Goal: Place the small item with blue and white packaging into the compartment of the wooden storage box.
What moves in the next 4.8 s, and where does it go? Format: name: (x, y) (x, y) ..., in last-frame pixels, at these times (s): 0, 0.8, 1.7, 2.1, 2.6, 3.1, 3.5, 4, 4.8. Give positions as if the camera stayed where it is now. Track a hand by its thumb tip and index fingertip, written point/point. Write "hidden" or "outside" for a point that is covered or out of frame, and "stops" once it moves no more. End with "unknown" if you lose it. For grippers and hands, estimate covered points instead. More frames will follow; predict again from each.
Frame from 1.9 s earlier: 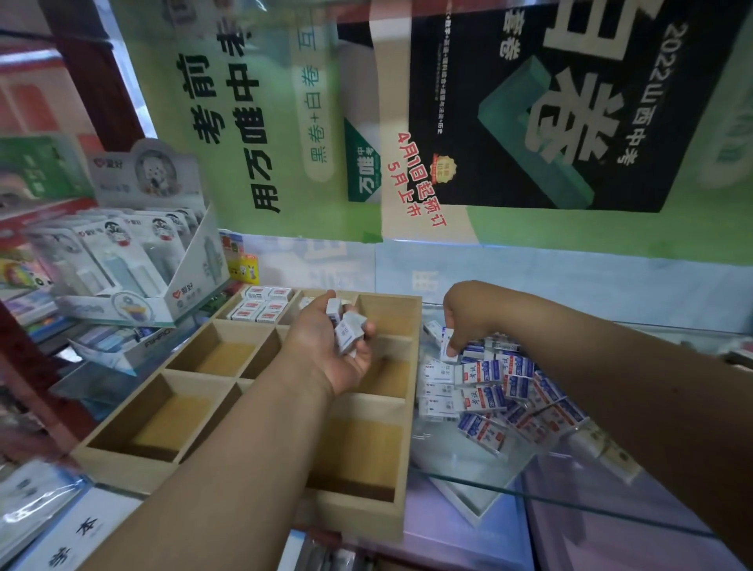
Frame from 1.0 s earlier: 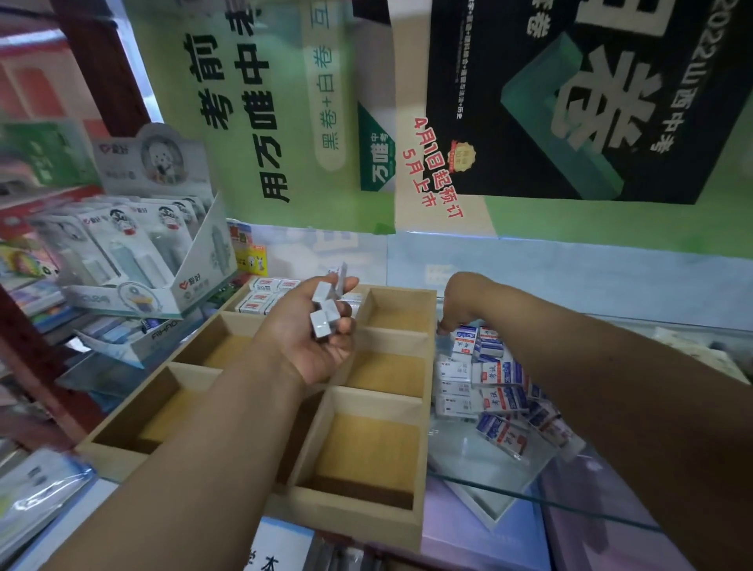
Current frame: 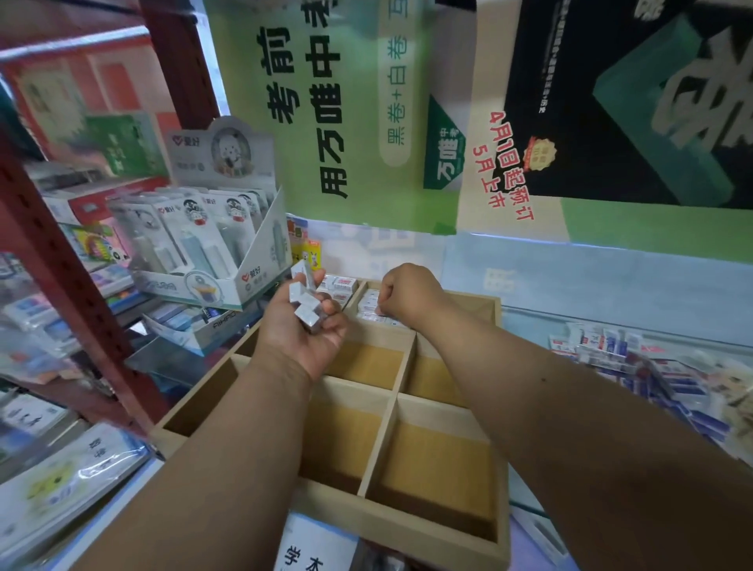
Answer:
handful of white erasers: (306, 303) (329, 307) (311, 307) (314, 307) (337, 315) (301, 322) (306, 327) (320, 330) (303, 327)
small white eraser: (305, 273) (342, 266) hidden hidden hidden hidden hidden hidden hidden
small white eraser: hidden hidden hidden hidden hidden (306, 302) (320, 278) (348, 281) (400, 318)
left hand: (308, 273)/(325, 274) (336, 275)/(352, 287) (317, 288)/(323, 284) (318, 290)/(333, 270) (343, 285)/(348, 280) (305, 304)/(308, 287) (319, 282)/(316, 277) (344, 278)/(349, 274) (294, 272)/(326, 277)
right hand: (383, 310)/(388, 308) (346, 267)/(346, 255) (403, 305)/(401, 303) (409, 302)/(406, 309) (350, 287)/(348, 262) (373, 305)/(379, 294) (377, 314)/(374, 316) (352, 273)/(337, 259) (407, 315)/(405, 310)

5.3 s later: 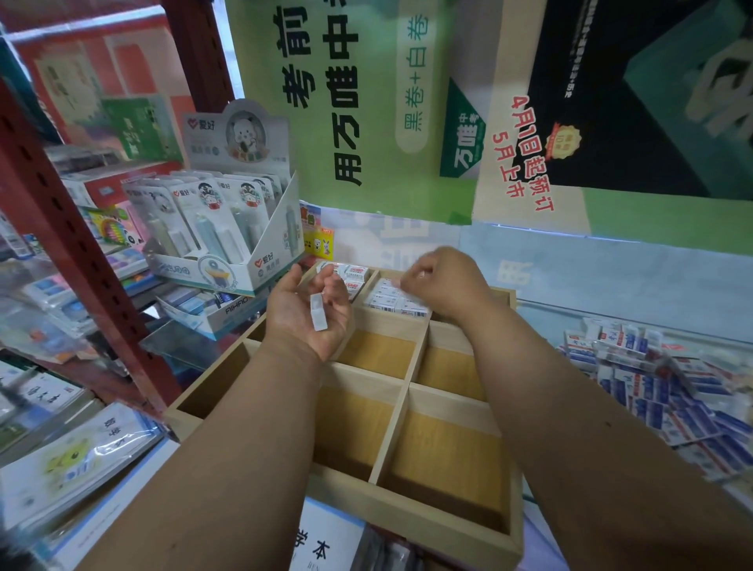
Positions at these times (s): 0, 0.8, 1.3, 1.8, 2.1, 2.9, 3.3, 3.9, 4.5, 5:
handful of white erasers: (318, 312) (342, 296) (392, 277) (386, 279) (384, 280) hidden hidden hidden hidden hidden
stack of white barcoded erasers: hidden hidden hidden hidden (534, 397) (534, 397) (531, 396) (535, 397) (548, 282) (468, 318)
left hand: (304, 261)/(335, 260) (334, 281)/(330, 258) (327, 269)/(338, 266) (332, 266)/(342, 266) (332, 263)/(339, 265) (416, 266)/(422, 265) (420, 277)/(426, 275) (418, 284)/(428, 277) (458, 266)/(481, 272) (478, 273)/(495, 288)
right hand: (394, 277)/(407, 281) (356, 304)/(351, 284) (402, 281)/(403, 276) (401, 281)/(397, 278) (412, 253)/(414, 251) (520, 432)/(527, 375) (520, 426)/(544, 391) (520, 420)/(549, 401) (529, 272)/(531, 291) (541, 350)/(556, 346)

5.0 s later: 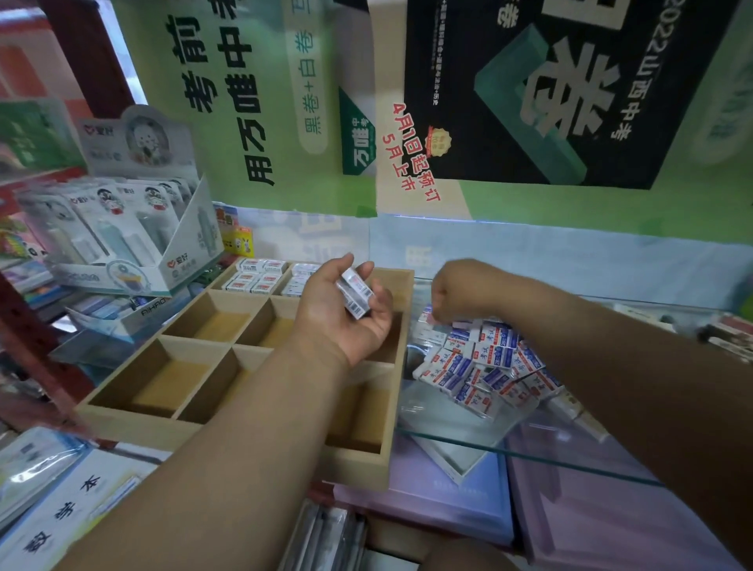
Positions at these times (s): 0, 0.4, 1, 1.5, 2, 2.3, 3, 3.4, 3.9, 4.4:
stack of white barcoded erasers: (354, 293) (353, 304) (389, 300) (391, 301) (363, 297) (300, 288) (229, 288) (235, 287) stops
small white eraser: hidden hidden (408, 272) (409, 275) (380, 269) (315, 259) (240, 262) (249, 261) stops
small white eraser: hidden hidden hidden hidden (449, 255) (415, 247) (331, 267) (329, 271) stops
left hand: (362, 256)/(376, 267) (358, 259)/(371, 271) (406, 262)/(414, 262) (406, 267)/(412, 269) (376, 258)/(383, 259) (310, 248)/(321, 248) (234, 250)/(238, 248) (240, 249)/(242, 250) (246, 254)/(245, 249) (245, 257)/(244, 252)
right hand: (428, 317)/(441, 313) (429, 310)/(444, 303) (442, 229)/(453, 249) (455, 292)/(478, 290) (435, 240)/(438, 244) (417, 258)/(399, 245) (332, 264)/(338, 258) (335, 266)/(344, 261) (353, 266)/(350, 268) (344, 270)/(351, 263)

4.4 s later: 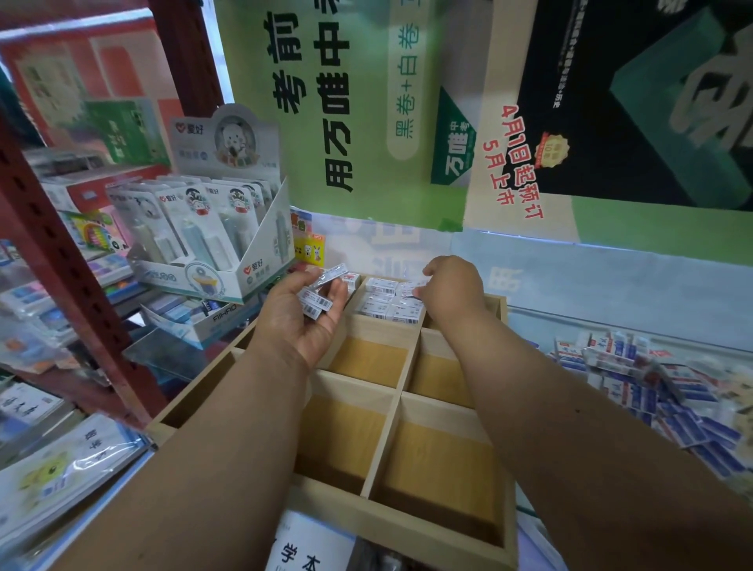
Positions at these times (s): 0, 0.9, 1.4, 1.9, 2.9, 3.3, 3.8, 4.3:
stack of white barcoded erasers: (314, 303) (316, 302) (314, 301) (314, 300) (312, 297) (314, 298) (321, 284) (327, 287)
small white eraser: (331, 274) (332, 274) (331, 273) (331, 274) (384, 262) (379, 289) hidden hidden
left hand: (325, 268)/(324, 262) (328, 266)/(324, 263) (328, 269)/(328, 265) (328, 269)/(326, 264) (309, 251)/(321, 263) (317, 275)/(320, 262) (316, 252)/(329, 264) (343, 270)/(346, 264)
right hand: (424, 287)/(431, 280) (429, 286)/(424, 283) (411, 280)/(422, 273) (410, 285)/(420, 274) (395, 260)/(390, 249) (389, 288)/(385, 292) (367, 273)/(369, 263) (351, 275)/(346, 252)

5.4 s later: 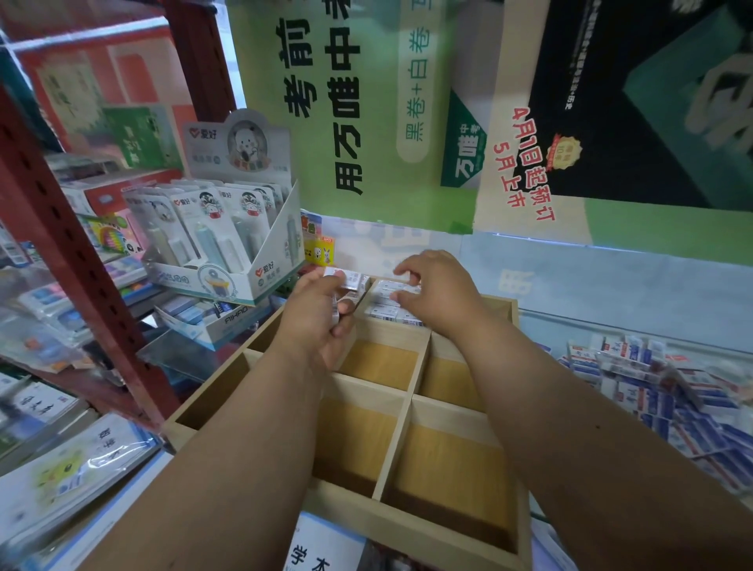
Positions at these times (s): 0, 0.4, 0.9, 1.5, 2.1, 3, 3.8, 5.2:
stack of white barcoded erasers: (338, 292) (348, 290) (341, 308) (360, 272) (417, 296) (412, 317) hidden hidden
left hand: (344, 278)/(336, 269) (358, 278)/(348, 275) (332, 305)/(333, 271) (354, 269)/(344, 270) (325, 260)/(344, 270) (329, 262)/(346, 273) (331, 267)/(346, 274) (502, 310)/(522, 317)
right hand: (393, 290)/(394, 271) (367, 285)/(362, 270) (389, 301)/(397, 300) (376, 287)/(374, 253) (416, 285)/(422, 286) (410, 313)/(424, 300) (404, 297)/(418, 294) (633, 426)/(625, 377)

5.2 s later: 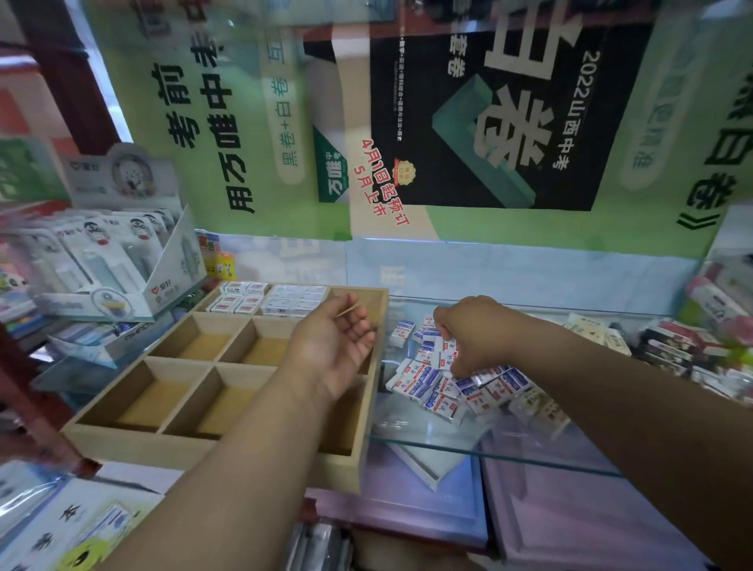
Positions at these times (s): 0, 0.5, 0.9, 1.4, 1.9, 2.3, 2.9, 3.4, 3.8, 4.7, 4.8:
bunch of blue and white erasers: (445, 354) (404, 302) (336, 331) (352, 335) (341, 334) (352, 332) (348, 336) (347, 325) (325, 321) (257, 307) (259, 307)
blue and white erasers: (407, 377) (407, 377) (402, 376) (353, 299) hidden hidden hidden hidden hidden hidden hidden
blue and white eraser: (401, 333) (401, 333) (401, 333) (401, 330) (400, 327) (363, 275) (352, 310) hidden hidden hidden hidden
blue and white eraser pair: hidden hidden hidden hidden hidden (421, 330) (427, 330) (402, 257) (339, 276) (341, 313) (341, 314)
left hand: (350, 296)/(359, 299) (357, 291)/(381, 300) (310, 301)/(337, 296) (315, 286)/(354, 294) (324, 286)/(339, 299) (340, 279)/(366, 298) (344, 290)/(359, 304) (335, 283)/(352, 294) (306, 276)/(341, 280) (252, 282)/(265, 281) (256, 282)/(267, 282)
right hand: (452, 367)/(445, 334) (408, 310)/(412, 291) (401, 393)/(416, 358) (356, 315)/(366, 297) (389, 340)/(390, 311) (363, 292)/(354, 268) (432, 343)/(411, 322) (394, 280)/(371, 259) (336, 317)/(308, 276) (347, 295)/(341, 303) (347, 302)/(351, 315)

